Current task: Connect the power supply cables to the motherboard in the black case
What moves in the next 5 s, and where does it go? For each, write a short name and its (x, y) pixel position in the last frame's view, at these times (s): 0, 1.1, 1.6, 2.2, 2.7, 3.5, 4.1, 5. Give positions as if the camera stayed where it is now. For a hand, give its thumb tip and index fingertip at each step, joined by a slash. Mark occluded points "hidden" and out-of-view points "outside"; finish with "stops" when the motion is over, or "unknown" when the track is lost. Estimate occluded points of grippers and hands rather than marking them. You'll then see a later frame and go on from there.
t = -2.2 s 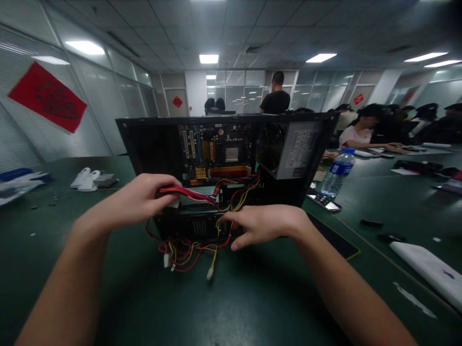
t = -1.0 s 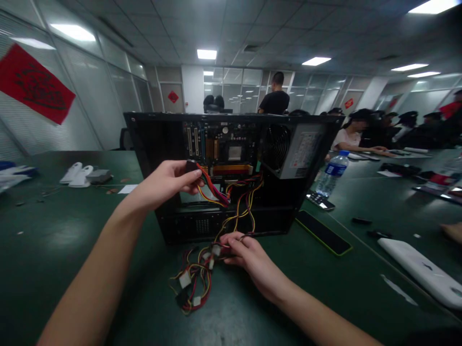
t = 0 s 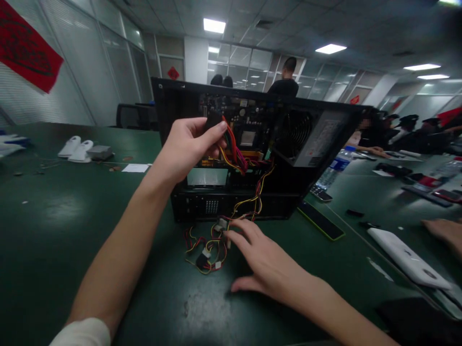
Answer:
thick multicolored power cable with black connector: (230, 140) (245, 125) (249, 139) (229, 156) (239, 171) (241, 177) stops
red and yellow wires with white connectors: (211, 248) (213, 172) (218, 185) (218, 185) hidden hidden hidden hidden
left hand: (231, 122)/(224, 133) (244, 100)/(234, 124) (251, 127)/(242, 142) (212, 149)/(217, 145) (230, 170)/(235, 167) (236, 177)/(231, 183) (235, 170)/(229, 175) (236, 169)/(230, 174)
right hand: (231, 291)/(221, 237) (189, 187)/(193, 183) (256, 145)/(252, 112) (225, 152)/(229, 143) (238, 176)/(238, 164) (243, 169)/(244, 166) stops

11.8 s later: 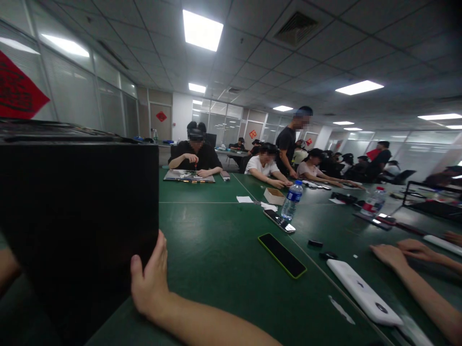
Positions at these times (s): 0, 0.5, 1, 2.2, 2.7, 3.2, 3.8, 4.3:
black computer case: (79, 226) (76, 227) (79, 223) (153, 207) (204, 204) stops
thick multicolored power cable with black connector: hidden outside outside (130, 258) (193, 257) (217, 204) (233, 199) (227, 203)
right hand: (134, 262)/(157, 231) (139, 258)/(156, 231) (153, 246)/(154, 235) unknown

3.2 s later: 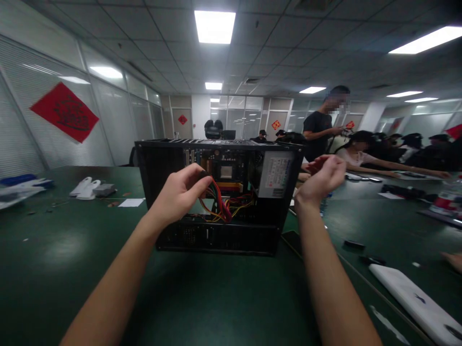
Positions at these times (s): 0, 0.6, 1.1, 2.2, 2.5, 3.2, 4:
thick multicolored power cable with black connector: (217, 195) (234, 190) (228, 195) (225, 193) (224, 192) (218, 198) (228, 208)
left hand: (213, 182)/(208, 185) (213, 197)/(216, 181) (217, 191)/(216, 186) (218, 197)/(224, 176) (221, 198)/(224, 177) (218, 193)/(218, 202) (220, 201)/(216, 203)
right hand: (344, 156)/(324, 160) (232, 173)/(235, 190) (228, 182)/(229, 180) (220, 194)/(221, 167) (220, 194)/(222, 169) (220, 188)/(224, 180) (230, 197)/(234, 191)

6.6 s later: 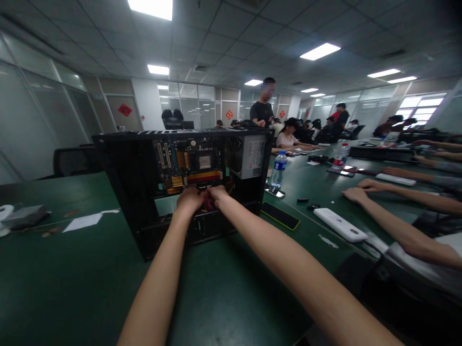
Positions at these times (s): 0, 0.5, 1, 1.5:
right hand: (205, 186)/(205, 187) (206, 184)/(206, 187) (208, 187)/(207, 188) (212, 192)/(210, 196)

